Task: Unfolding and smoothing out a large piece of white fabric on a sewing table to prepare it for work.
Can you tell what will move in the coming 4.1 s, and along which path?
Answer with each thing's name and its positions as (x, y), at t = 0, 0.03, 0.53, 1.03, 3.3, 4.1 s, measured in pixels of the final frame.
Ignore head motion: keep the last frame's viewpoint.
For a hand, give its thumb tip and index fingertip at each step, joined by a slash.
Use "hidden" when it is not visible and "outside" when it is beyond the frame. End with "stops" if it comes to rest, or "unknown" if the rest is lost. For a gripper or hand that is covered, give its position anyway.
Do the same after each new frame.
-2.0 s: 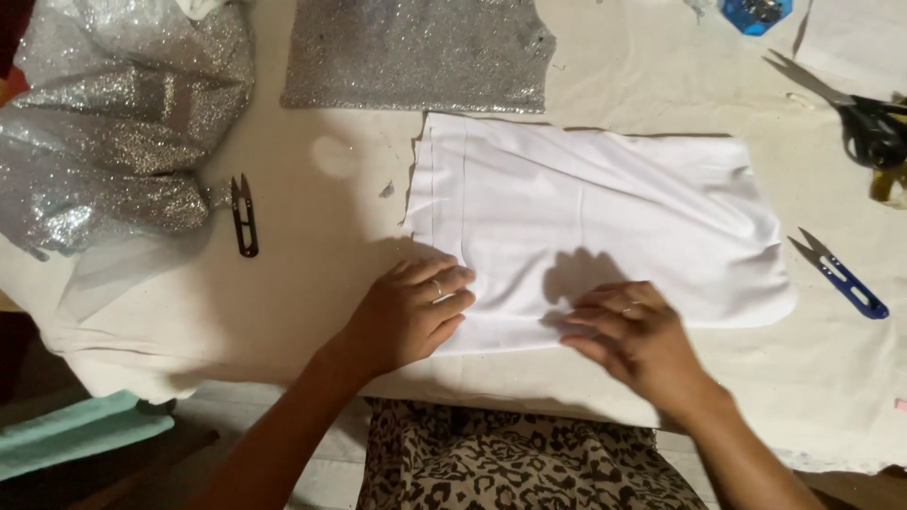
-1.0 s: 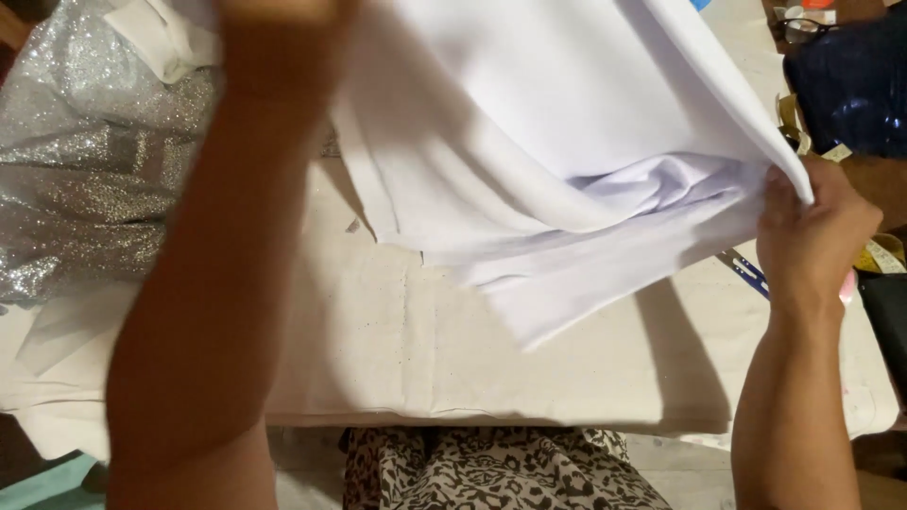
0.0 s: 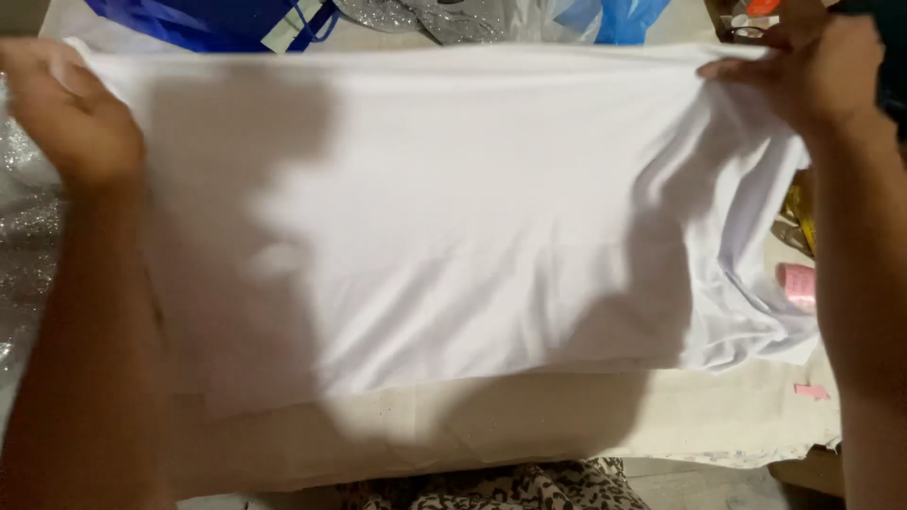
large white fabric: (461, 220) (467, 232) (484, 246) (482, 235) (482, 235) (473, 188)
right hand: (702, 68)/(784, 59) (691, 82)/(752, 66) (712, 102)/(718, 100) (699, 163)/(696, 136) (778, 357)/(759, 308) (730, 221)/(722, 213)

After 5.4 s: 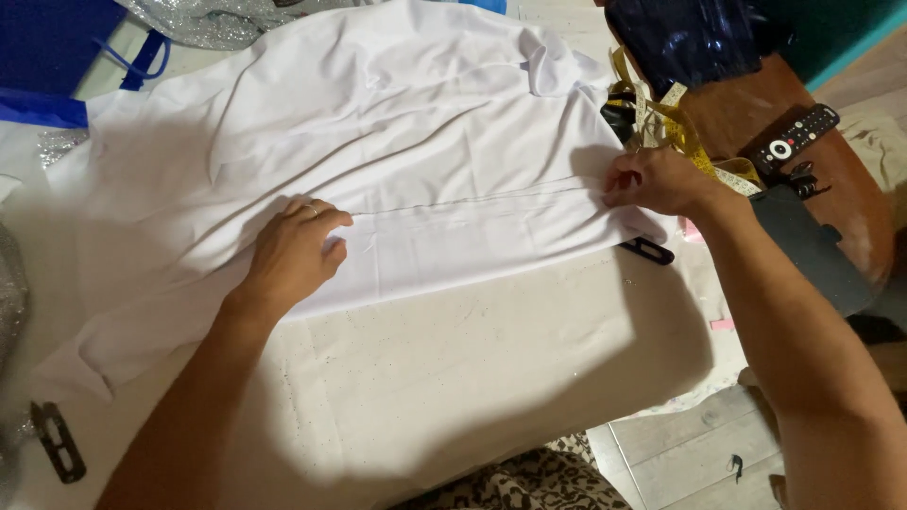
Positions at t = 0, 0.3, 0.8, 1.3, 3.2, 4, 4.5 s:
large white fabric: (376, 184) (375, 179) (366, 181) (366, 188) hidden (306, 276) (326, 268)
left hand: (334, 241)/(348, 224) (325, 234)/(340, 218) (304, 224)/(316, 207) (321, 233)/(333, 224) unknown
right hand: (604, 209)/(611, 192) (610, 184)/(608, 174) (588, 198)/(589, 186) (589, 204)/(588, 196) unknown

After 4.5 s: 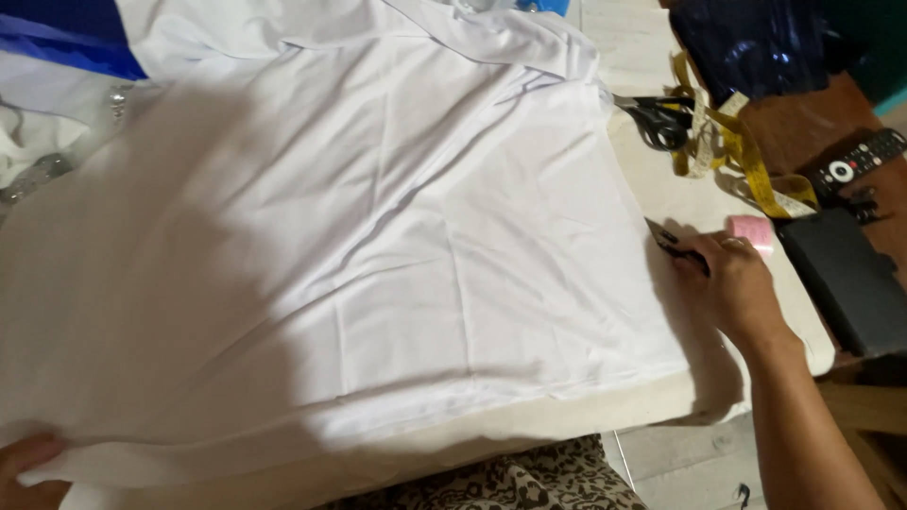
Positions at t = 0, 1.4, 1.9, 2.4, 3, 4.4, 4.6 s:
large white fabric: (354, 248) (368, 215) (377, 238) (371, 231) (363, 228) (375, 251) (383, 250)
blue thread snips: (676, 246) hidden hidden (710, 243) stops
left hand: (70, 479)/(68, 435) (51, 61)/(82, 80) unknown
right hand: (684, 260)/(682, 240) (595, 119)/(611, 119) (593, 88)/(607, 77) (644, 138)/(648, 126) (643, 286)/(680, 299) (673, 336)/(684, 320) (679, 330)/(690, 319)

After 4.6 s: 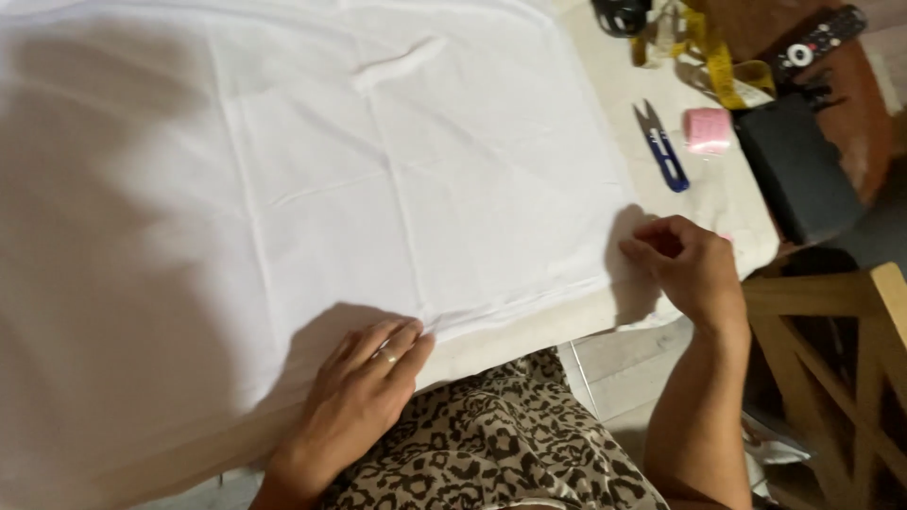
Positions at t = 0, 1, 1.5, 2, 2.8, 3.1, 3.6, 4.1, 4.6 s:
large white fabric: (298, 184) (293, 221) (289, 217) (282, 221) (303, 200) (296, 210) (304, 216) (260, 190) (256, 176)
left hand: (400, 377)/(422, 335) (141, 457)/(129, 432) (175, 427)/(177, 414) (152, 449)/(172, 454) (168, 436)/(179, 429) (150, 450)/(161, 438) (113, 461)/(117, 453) (75, 478)/(76, 461) outside

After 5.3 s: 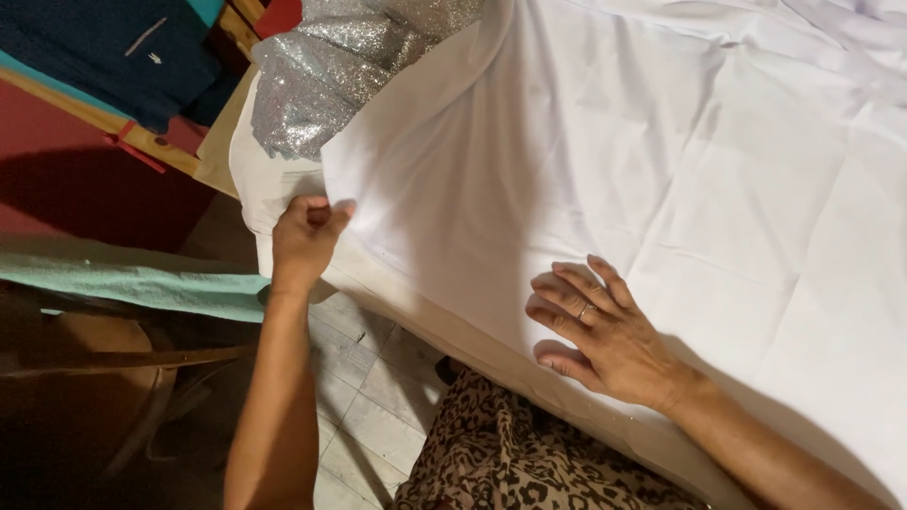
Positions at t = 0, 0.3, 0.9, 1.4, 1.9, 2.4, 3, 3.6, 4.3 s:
large white fabric: (666, 191) (666, 189) (668, 188) (667, 187) (671, 187) (677, 214) (663, 221) (645, 231) (658, 223)
left hand: (352, 215)/(335, 211) (350, 199)/(342, 214) (367, 209)/(355, 209) (351, 204)/(344, 209) (340, 230)/(328, 236) (334, 236)/(320, 230) (328, 228)/(291, 218) (485, 351)/(495, 334) (490, 343)/(500, 315)
right hand: (533, 359)/(528, 316) (534, 360)/(531, 311) (534, 359)/(532, 311) (532, 360)/(531, 310) (529, 363)/(527, 304) (544, 351)/(557, 274) (688, 265)/(684, 252) (848, 473)/(859, 435) outside

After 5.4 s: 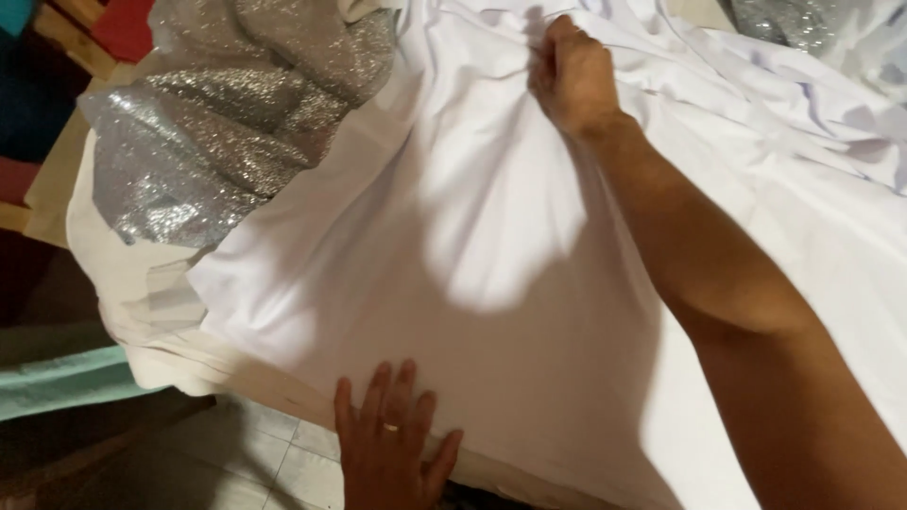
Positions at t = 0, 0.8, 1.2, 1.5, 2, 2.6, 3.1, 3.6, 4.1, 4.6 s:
large white fabric: (609, 248) (569, 280) (583, 281) (590, 284) (589, 282) (625, 294) (644, 295) (682, 283) (674, 240) (645, 238)
left hand: (458, 430)/(430, 396) (246, 334)/(215, 324) (260, 316)/(229, 313) (259, 321)/(231, 322) (241, 315)/(228, 315) (238, 332)/(217, 341) (231, 346)/(214, 355) (414, 301)/(420, 280) (682, 289)/(682, 232) (602, 194)/(584, 141)
right hand: (540, 58)/(547, 43) (531, 424)/(502, 414) (458, 451)/(443, 431) (460, 449)/(441, 429) (458, 448)/(441, 430) (461, 455)/(445, 407) (472, 461)/(453, 398) (673, 362)/(664, 326) (699, 285)/(704, 245) outside

